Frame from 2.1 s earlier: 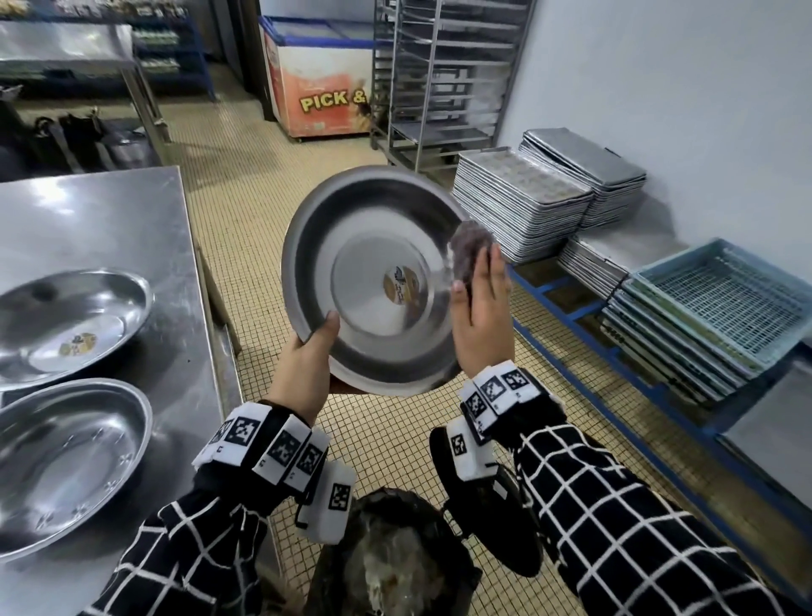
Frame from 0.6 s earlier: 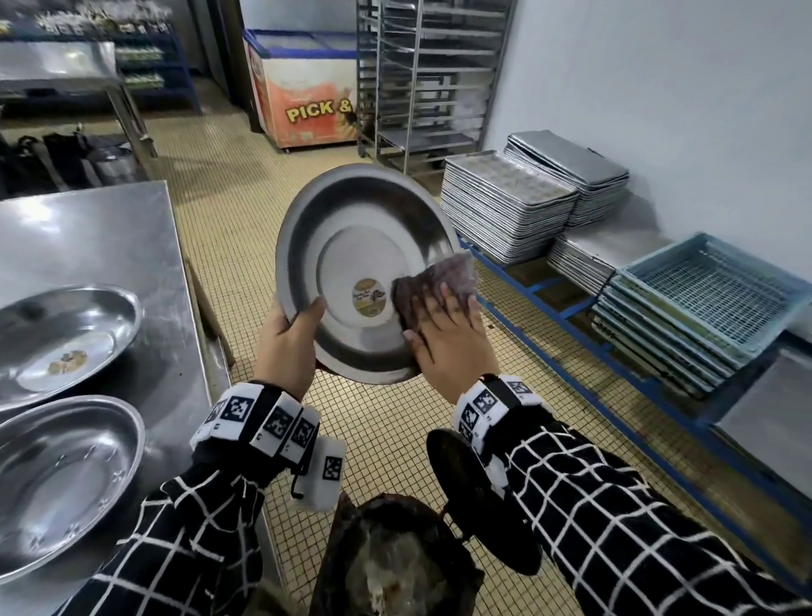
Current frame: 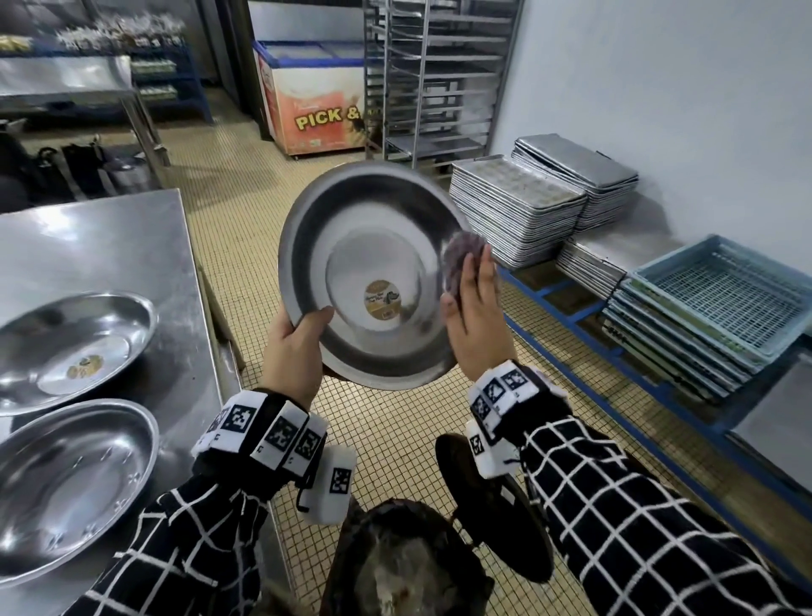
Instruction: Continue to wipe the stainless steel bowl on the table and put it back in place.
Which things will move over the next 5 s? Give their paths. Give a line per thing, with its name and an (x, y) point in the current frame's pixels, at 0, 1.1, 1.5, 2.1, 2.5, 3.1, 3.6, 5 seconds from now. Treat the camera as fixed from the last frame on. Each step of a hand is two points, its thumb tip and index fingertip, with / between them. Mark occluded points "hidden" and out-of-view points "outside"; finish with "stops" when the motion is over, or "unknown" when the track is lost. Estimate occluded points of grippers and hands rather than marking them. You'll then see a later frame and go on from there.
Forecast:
steel bowl with round yellow sticker: (376, 274) (357, 289) (364, 292) (372, 274) (400, 322) (361, 269) (369, 286) (385, 278)
purple-grey cloth: (462, 258) (412, 310) (421, 312) (449, 292) (485, 280) (455, 329) (412, 318) (477, 272)
left hand: (327, 305)/(328, 296) (322, 329)/(331, 324) (317, 324)/(324, 323) (332, 322)/(336, 317) (342, 327)/(339, 327) (331, 325)/(334, 329) (319, 321)/(320, 322) (336, 307)/(353, 312)
right hand: (444, 291)/(469, 253) (379, 346)/(385, 311) (400, 350)/(400, 314) (437, 323)/(442, 290) (474, 291)/(483, 287) (462, 310)/(461, 313) (410, 348)/(402, 321) (477, 280)/(480, 280)

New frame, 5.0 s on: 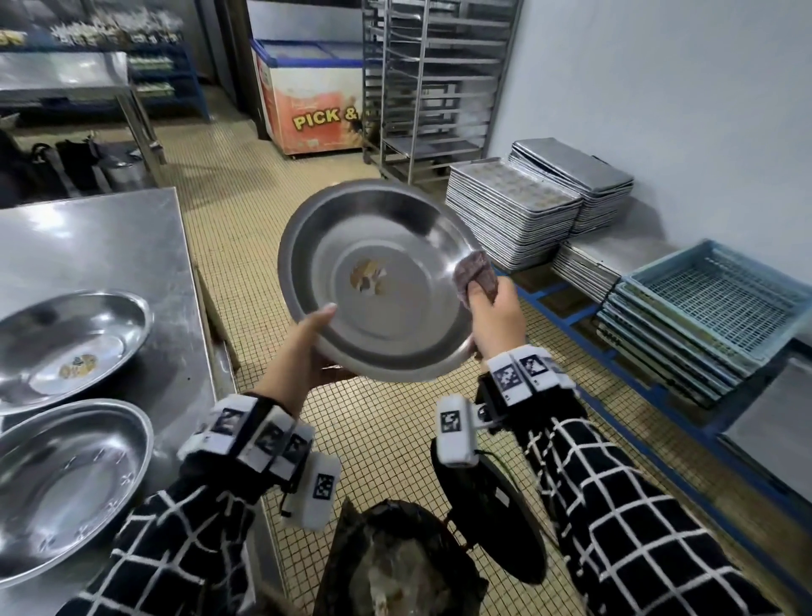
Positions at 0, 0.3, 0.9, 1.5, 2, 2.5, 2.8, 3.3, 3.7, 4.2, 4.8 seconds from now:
steel bowl with round yellow sticker: (383, 279) (383, 327) (387, 308) (386, 276) (387, 269) (383, 255) (398, 250) (391, 271) (387, 299) (336, 359) (22, 533)
purple-grey cloth: (475, 274) (462, 268) (480, 278) (479, 283) (474, 286) (483, 260) (495, 264) (484, 280) (483, 284) (450, 362) (209, 504)
left hand: (334, 308)/(351, 313) (313, 316)/(321, 328) (317, 323)/(332, 330) (330, 311)/(350, 312) (365, 319)/(368, 324) (316, 281)/(323, 282) (358, 304)/(366, 302) (335, 303)/(349, 306) (308, 298)/(333, 308) (251, 340)/(263, 324) outside
right hand: (475, 282)/(478, 283) (473, 275)/(476, 278) (480, 289)/(480, 284) (477, 292)/(479, 290) (470, 294)/(477, 290) (477, 276)/(487, 268) (491, 275)/(502, 262) (479, 293)/(484, 291) (478, 296)/(478, 291) (447, 369)/(464, 349) (173, 537)/(250, 454)

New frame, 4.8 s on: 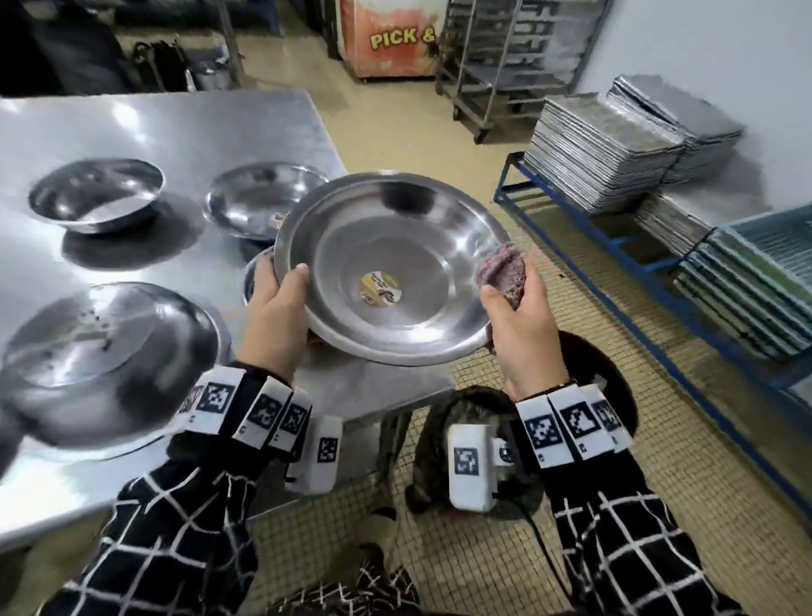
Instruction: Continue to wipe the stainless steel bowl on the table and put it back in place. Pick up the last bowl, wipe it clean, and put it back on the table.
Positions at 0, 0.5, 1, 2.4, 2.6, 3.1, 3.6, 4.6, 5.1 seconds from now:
steel bowl with round yellow sticker: (395, 267) (119, 276) outside outside outside outside outside outside hidden
purple-grey cloth: (501, 272) (204, 252) outside (118, 273) (130, 290) (155, 353) (174, 379) (500, 190) (586, 199)
steel bowl with barcode label: (112, 366) (112, 366) (112, 366) (100, 373) (112, 376) (139, 449) (141, 495) (409, 253) (494, 259)
left hand: (304, 261)/(308, 249) outside outside outside (0, 374)/(19, 342) (19, 497)/outside (2, 558)/(25, 545) (313, 218)/(354, 236) (437, 237)/(429, 257)
right hand: (489, 282)/(524, 246) (183, 261)/(208, 231) outside/(7, 237) (121, 273)/(119, 255) (136, 303)/(138, 280) (158, 365)/(161, 351) (182, 394)/(180, 373) (516, 199)/(514, 169) (601, 191)/(591, 193)

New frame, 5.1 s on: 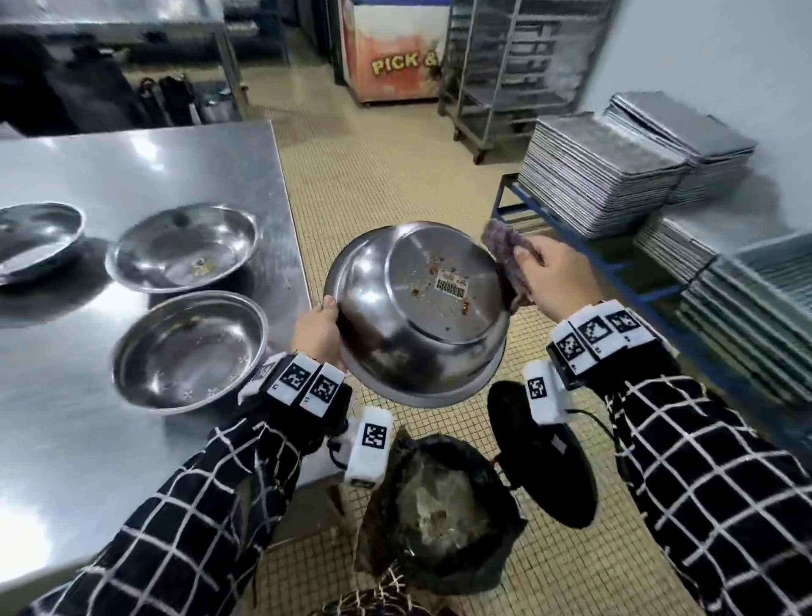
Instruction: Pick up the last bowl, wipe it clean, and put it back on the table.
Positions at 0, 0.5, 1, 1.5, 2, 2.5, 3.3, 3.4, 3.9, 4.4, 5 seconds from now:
purple-grey cloth: (506, 251) (461, 303) (434, 265) (482, 218) (449, 240) (467, 249) (492, 266) (503, 269) (523, 277) (528, 284) (470, 267)
steel bowl with barcode label: (417, 312) (389, 297) (404, 296) (439, 270) (428, 271) (424, 269) (438, 331) (439, 326) (445, 323) (457, 343) (430, 337)
left hand: (336, 294)/(343, 310) (323, 282)/(341, 290) (342, 268)/(355, 277) (379, 243)/(399, 250) (365, 238)/(382, 246) (367, 247)/(386, 253) (412, 272)/(416, 292) (408, 267)/(412, 288) (398, 261)/(406, 273) (424, 285)/(417, 266) (419, 271)/(414, 290)
right hand: (519, 243)/(514, 243) (472, 316)/(455, 302) (452, 311)/(436, 278) (462, 248)/(475, 208) (441, 264)/(449, 222) (446, 272)/(468, 234) (484, 279)/(477, 267) (509, 282)/(496, 277) (530, 276)/(513, 285) (525, 284)/(517, 286) (454, 288)/(452, 270)

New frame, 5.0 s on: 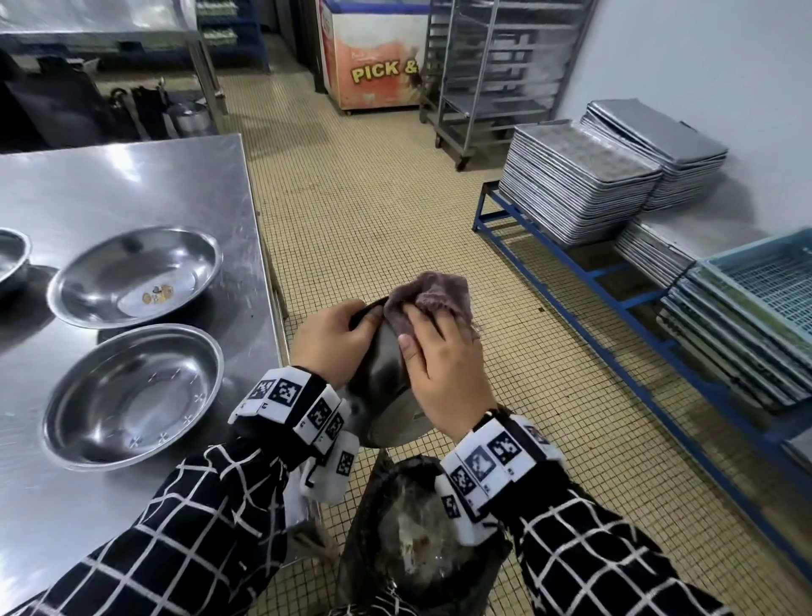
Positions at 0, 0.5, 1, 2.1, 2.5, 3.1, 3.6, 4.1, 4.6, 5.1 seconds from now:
purple-grey cloth: (431, 300) (455, 292) (478, 315) (486, 325) (449, 307) (469, 307) (520, 343) (431, 311) (459, 296) (465, 299)
steel bowl with barcode label: (391, 375) (396, 353) (398, 361) (419, 398) (414, 393) (414, 354) (421, 372) (416, 395) (402, 371) (404, 349)
left hand: (378, 304)/(373, 324) (383, 290)/(380, 315) (353, 309)/(362, 325) (383, 342)/(386, 319) (378, 319)/(380, 336) (393, 302)/(402, 325) (358, 332)/(360, 324) (392, 327)/(393, 333) (360, 307)/(367, 332) (381, 291)/(382, 313)
right hand: (413, 325)/(414, 302) (422, 324)/(443, 284) (476, 344)/(476, 313) (485, 324)/(477, 329) (441, 319)/(431, 302) (441, 336)/(459, 293) (514, 333)/(501, 331) (438, 317)/(436, 319) (455, 307)/(449, 305) (445, 325)/(461, 284)

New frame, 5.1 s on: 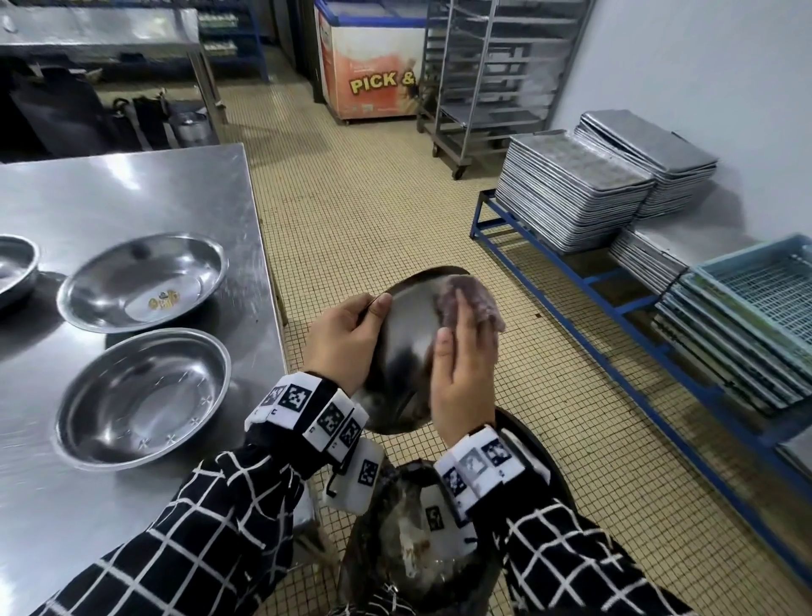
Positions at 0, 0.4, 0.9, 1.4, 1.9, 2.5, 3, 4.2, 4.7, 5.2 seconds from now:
purple-grey cloth: (467, 302) (501, 355) (463, 286) (472, 307) (505, 328) (467, 306) (461, 286) (475, 293) (436, 262) (450, 268)
steel bowl with barcode label: (409, 351) (411, 371) (420, 369) (410, 368) (422, 363) (423, 378) (403, 353) (419, 371) (392, 352) (392, 326)
left hand: (386, 294)/(387, 316) (345, 315)/(356, 320) (388, 311)/(391, 314) (371, 306)/(373, 323) (372, 305)/(380, 323) (403, 315)/(404, 324) (364, 293)/(373, 304) (366, 313)/(375, 303) (350, 282)/(361, 303) (345, 273)/(356, 297)
right hand: (448, 326)/(463, 288) (492, 342)/(477, 351) (469, 287)/(467, 283) (459, 311)/(460, 308) (507, 327)/(488, 334) (460, 306)/(460, 311) (444, 298)/(439, 292) (473, 297)/(467, 303) (428, 276)/(426, 272) (439, 297)/(438, 272)

